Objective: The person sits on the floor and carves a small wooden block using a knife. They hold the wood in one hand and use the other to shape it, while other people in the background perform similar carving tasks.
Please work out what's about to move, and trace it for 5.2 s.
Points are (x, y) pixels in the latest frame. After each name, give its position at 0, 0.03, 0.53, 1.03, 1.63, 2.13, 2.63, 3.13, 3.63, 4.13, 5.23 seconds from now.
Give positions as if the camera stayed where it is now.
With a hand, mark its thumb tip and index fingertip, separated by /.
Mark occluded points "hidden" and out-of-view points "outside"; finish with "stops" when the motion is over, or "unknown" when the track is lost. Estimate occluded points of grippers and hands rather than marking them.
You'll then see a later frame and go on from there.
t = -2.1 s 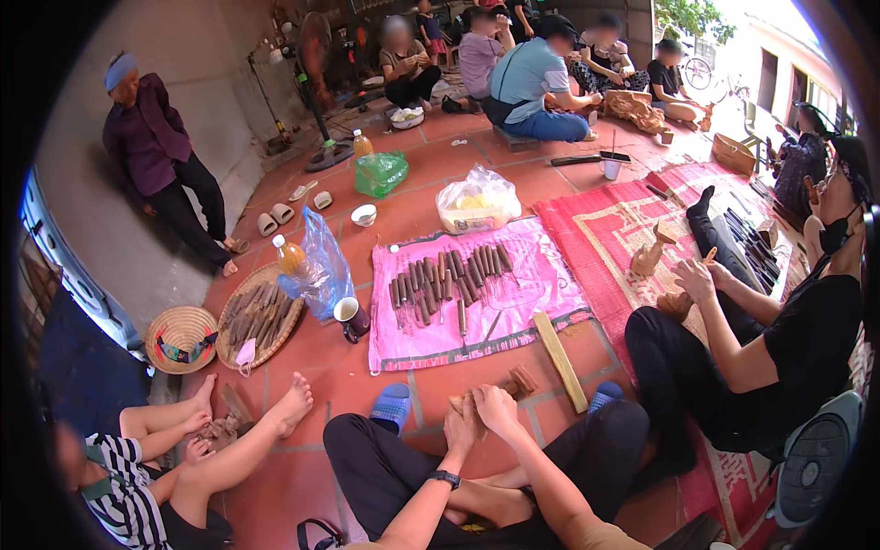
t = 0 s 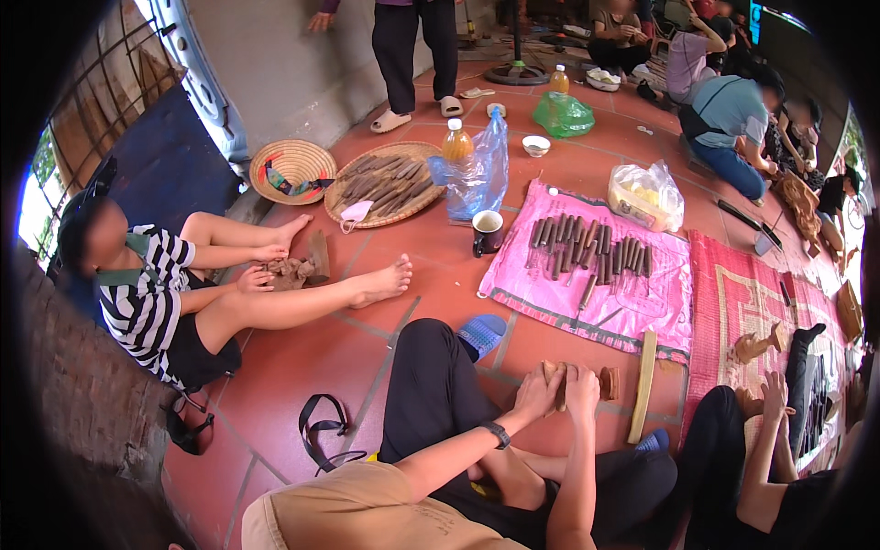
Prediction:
thin carving knife: hidden hidden hidden (564, 369) (565, 367) (592, 368) (595, 367) (612, 369) (619, 370) (595, 362) (559, 367)
left hand: (562, 370)/(547, 369) (561, 370)/(546, 370) (557, 370)/(543, 372) (552, 365)/(544, 367) (552, 364)/(545, 368) (552, 361)/(544, 361) (546, 358)/(537, 357) (557, 375)/(560, 353) (554, 376)/(561, 364) (554, 373)/(547, 348) (564, 389)/(550, 360)
right hand: (574, 367)/(573, 371) (573, 367)/(573, 371) (570, 361)/(569, 365) (570, 370)/(566, 372) (564, 375)/(567, 366) (596, 374)/(584, 376) (601, 374)/(590, 372) (615, 377)/(605, 374) (624, 378)/(616, 373) (594, 369)/(589, 364) (567, 373)/(566, 370)

